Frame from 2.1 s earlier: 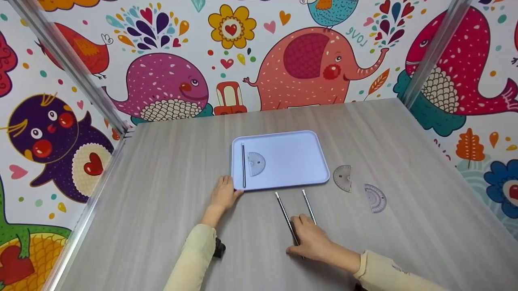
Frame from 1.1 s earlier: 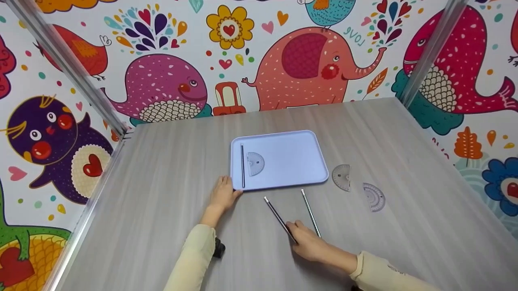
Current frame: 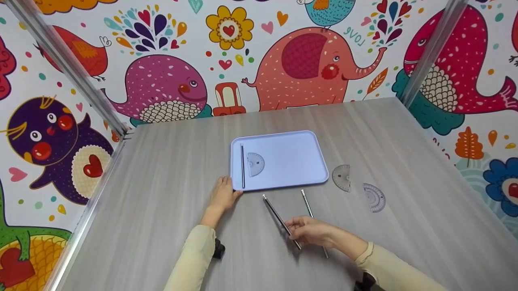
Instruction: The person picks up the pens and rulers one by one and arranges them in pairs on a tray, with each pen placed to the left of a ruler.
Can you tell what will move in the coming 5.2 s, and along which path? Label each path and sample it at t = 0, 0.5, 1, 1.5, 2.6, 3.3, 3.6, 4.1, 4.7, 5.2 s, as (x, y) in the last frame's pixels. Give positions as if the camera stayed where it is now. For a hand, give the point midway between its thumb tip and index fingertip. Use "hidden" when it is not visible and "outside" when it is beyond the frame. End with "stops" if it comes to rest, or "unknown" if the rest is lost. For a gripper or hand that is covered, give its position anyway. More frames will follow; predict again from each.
dark pencil: (282, 221) (279, 216) (275, 212) (275, 206) (267, 183) (264, 170) (265, 166) (271, 161) stops
right hand: (286, 237) (283, 231) (279, 226) (277, 220) (268, 197) (266, 184) (266, 179) (271, 174) (273, 172) (268, 172)

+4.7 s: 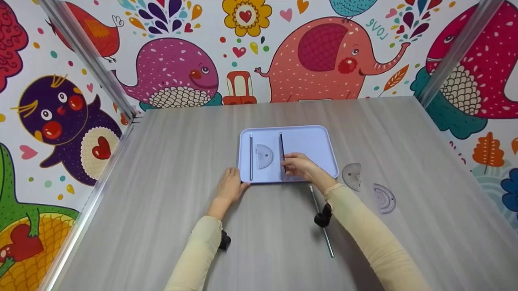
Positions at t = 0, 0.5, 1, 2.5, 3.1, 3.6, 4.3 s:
right hand: (281, 165) (277, 166) (278, 166) (279, 164) (285, 161) (285, 159) (297, 170)

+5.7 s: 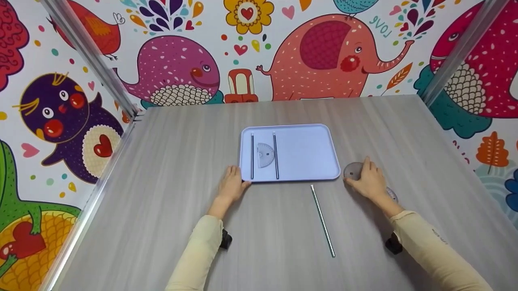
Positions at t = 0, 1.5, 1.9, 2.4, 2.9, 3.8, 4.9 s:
gray protractor: (354, 174) (357, 168) (361, 170) (351, 160) (340, 156) (320, 151) (302, 152)
right hand: (357, 172) (363, 177) (365, 174) (356, 165) (346, 160) (324, 155) (305, 157)

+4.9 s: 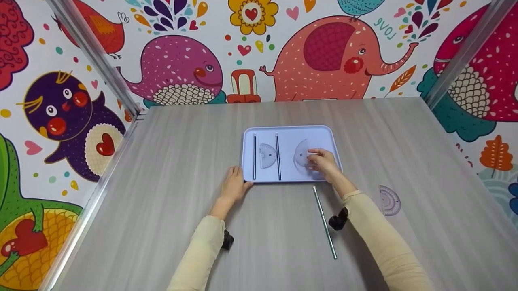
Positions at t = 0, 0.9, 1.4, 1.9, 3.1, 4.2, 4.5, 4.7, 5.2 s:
gray protractor: (304, 154) (293, 152) (291, 154) (290, 157) stops
right hand: (308, 158) (296, 157) (292, 158) (295, 161) (291, 160) (304, 192) (309, 202) (313, 207) (322, 219)

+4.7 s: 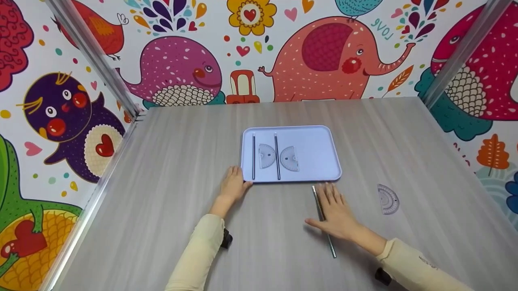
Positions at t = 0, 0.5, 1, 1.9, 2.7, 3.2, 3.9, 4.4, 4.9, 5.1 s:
green pencil: (324, 221) (324, 221) (324, 220) (318, 219) (317, 219) (320, 209) (317, 195) (312, 180) (309, 172) (309, 169)
right hand: (313, 206) (322, 218) (324, 233) (328, 235) (319, 234) (322, 222) (319, 208) (313, 193) (309, 186) (309, 183)

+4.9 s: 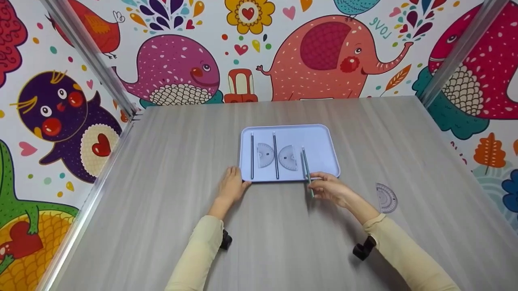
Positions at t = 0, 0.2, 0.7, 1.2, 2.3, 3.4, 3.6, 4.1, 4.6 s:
green pencil: (308, 171) (307, 168) (306, 161) (304, 156) (300, 155) stops
right hand: (308, 185) (308, 182) (306, 176) (304, 168) (301, 166) (304, 163) (305, 162) (310, 168) (318, 177)

